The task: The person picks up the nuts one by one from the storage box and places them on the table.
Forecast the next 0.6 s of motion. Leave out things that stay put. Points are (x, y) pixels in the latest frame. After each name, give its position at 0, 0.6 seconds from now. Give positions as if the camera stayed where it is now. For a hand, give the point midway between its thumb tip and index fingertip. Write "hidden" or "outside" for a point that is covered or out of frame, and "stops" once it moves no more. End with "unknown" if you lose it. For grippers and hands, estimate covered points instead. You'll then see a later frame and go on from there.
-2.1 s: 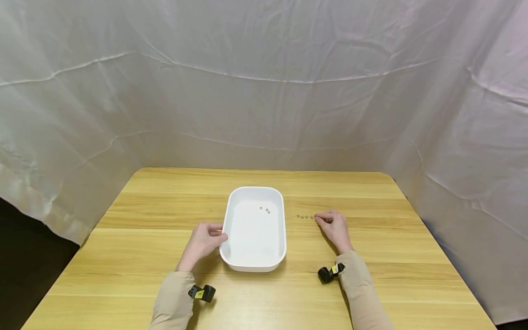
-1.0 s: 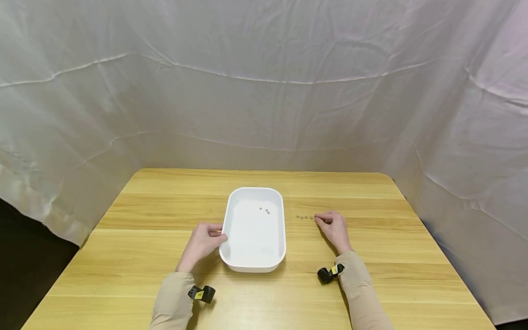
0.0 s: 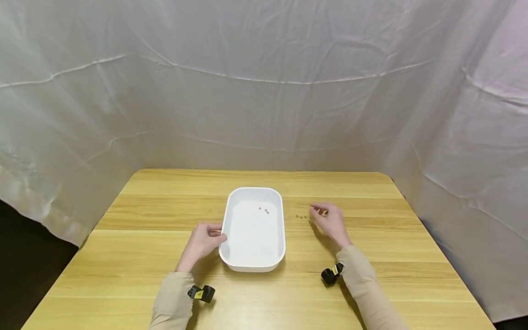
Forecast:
right hand: (312, 208) (283, 201)

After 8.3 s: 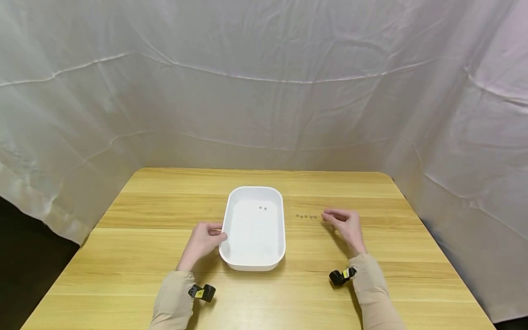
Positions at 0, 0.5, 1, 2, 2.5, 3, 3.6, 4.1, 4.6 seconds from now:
right hand: (325, 214) (324, 216) (323, 218) (321, 216) (322, 216) (327, 211) (328, 208) (314, 205) (298, 207)

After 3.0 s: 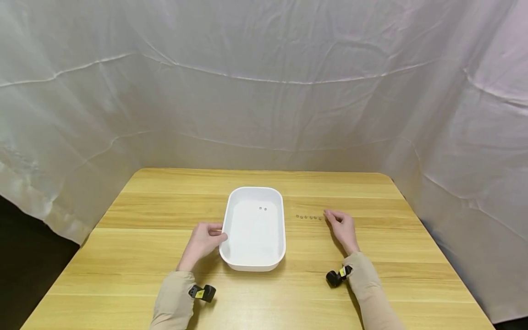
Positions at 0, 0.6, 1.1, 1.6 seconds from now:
right hand: (327, 211) (328, 208) (314, 205) (298, 207)

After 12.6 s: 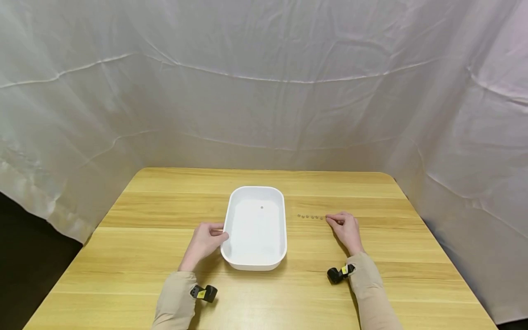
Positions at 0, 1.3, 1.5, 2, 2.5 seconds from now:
right hand: (328, 218) (333, 207) (330, 207) (316, 204) (297, 204)

